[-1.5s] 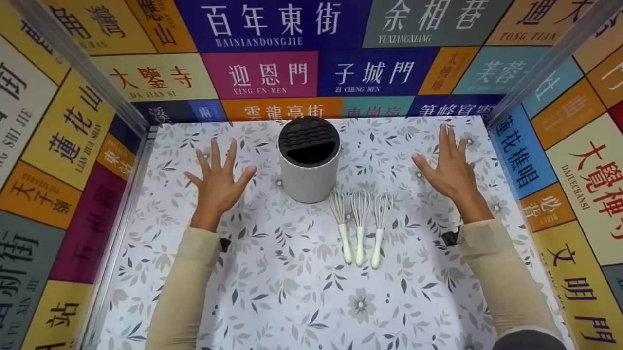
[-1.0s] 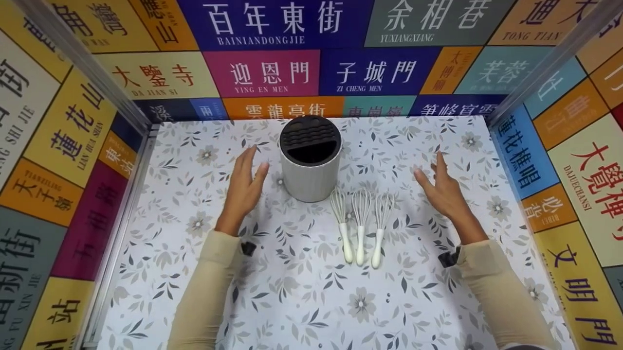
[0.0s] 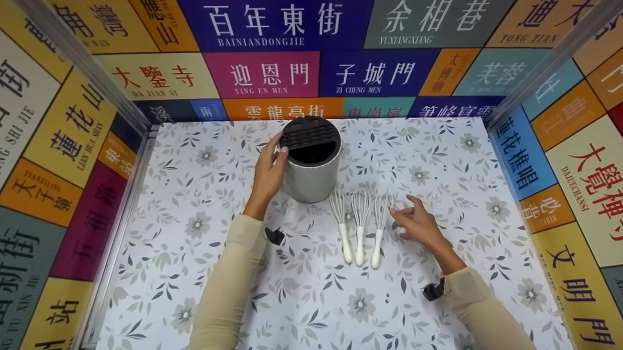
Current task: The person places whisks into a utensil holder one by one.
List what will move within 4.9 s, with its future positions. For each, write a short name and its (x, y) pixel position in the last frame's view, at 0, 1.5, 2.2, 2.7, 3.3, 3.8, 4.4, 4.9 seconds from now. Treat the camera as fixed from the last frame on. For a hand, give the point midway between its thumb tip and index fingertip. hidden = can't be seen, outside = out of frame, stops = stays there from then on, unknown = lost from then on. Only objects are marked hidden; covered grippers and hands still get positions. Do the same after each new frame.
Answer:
white wire whisk: (380, 229) (379, 229) (383, 226) (383, 209) (373, 195) (366, 176) (348, 148) (331, 124)
right hand: (405, 197) (386, 221) (392, 211) (391, 197) (380, 182) (373, 167) (355, 141) (338, 118)

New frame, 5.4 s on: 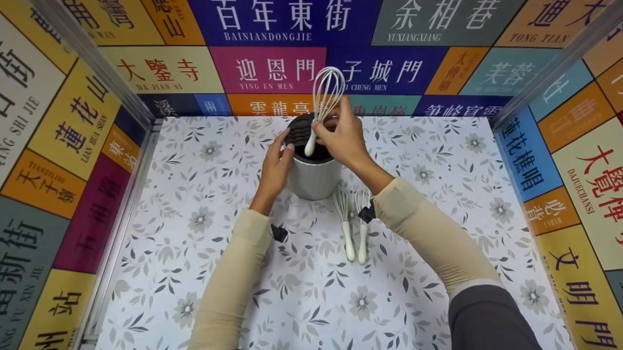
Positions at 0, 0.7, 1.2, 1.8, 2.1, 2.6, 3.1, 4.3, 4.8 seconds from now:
white wire whisk: (320, 114) (300, 133) (299, 136) (304, 141) (309, 143) (324, 146) stops
right hand: (325, 108) (306, 131) (304, 132) (302, 134) (305, 135) (331, 126) (379, 128) (381, 191) (374, 204)

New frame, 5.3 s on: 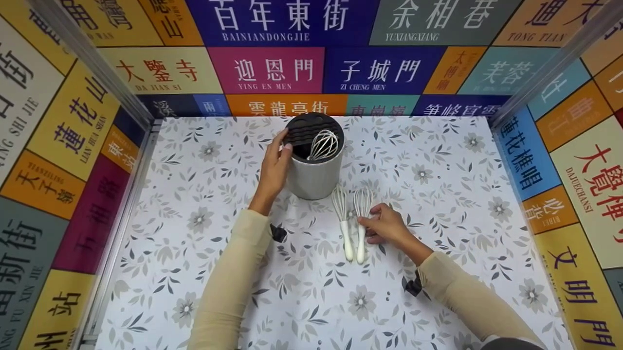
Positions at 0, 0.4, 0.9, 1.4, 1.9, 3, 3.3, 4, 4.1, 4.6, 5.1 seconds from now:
white wire whisk: (362, 225) (362, 225) (363, 223) (361, 216) (356, 200) (339, 149) (332, 127) (314, 101) (311, 104) (304, 116) (307, 127)
right hand: (369, 212) (368, 216) (368, 214) (367, 204) (362, 188) (346, 141) (338, 120) (319, 94) (316, 96) (314, 101) (308, 107)

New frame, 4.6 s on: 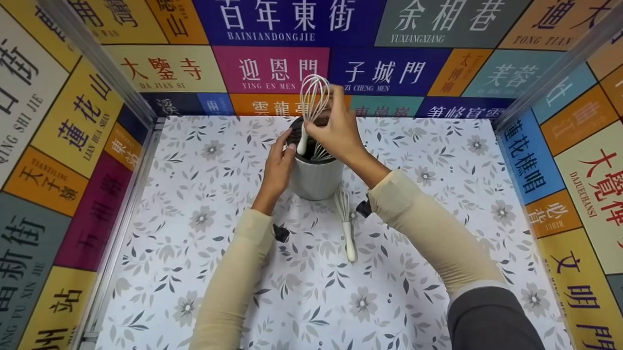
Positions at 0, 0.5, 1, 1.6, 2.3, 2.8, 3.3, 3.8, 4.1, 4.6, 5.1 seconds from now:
white wire whisk: (309, 117) (311, 127) (309, 133) (309, 142) stops
right hand: (319, 101) (313, 107) (311, 119) (310, 136) (359, 115) (371, 150) (356, 183) (353, 201) (352, 207) (350, 214) (352, 214)

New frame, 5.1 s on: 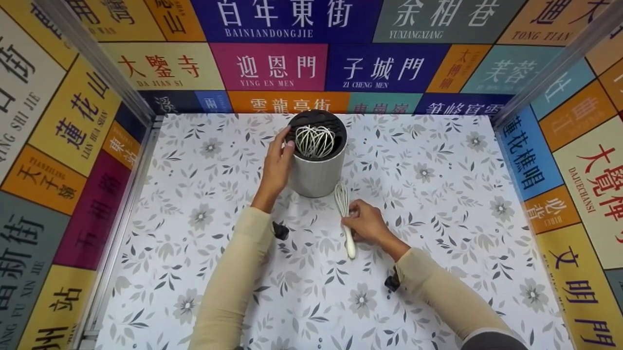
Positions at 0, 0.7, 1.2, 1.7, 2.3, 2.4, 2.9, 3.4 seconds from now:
white wire whisk: (347, 220) (347, 211) (349, 202) (354, 179) (359, 140) (358, 134) (359, 110) (345, 108)
right hand: (351, 211) (352, 201) (355, 193) (361, 169) (364, 133) (364, 129) (363, 107) (350, 104)

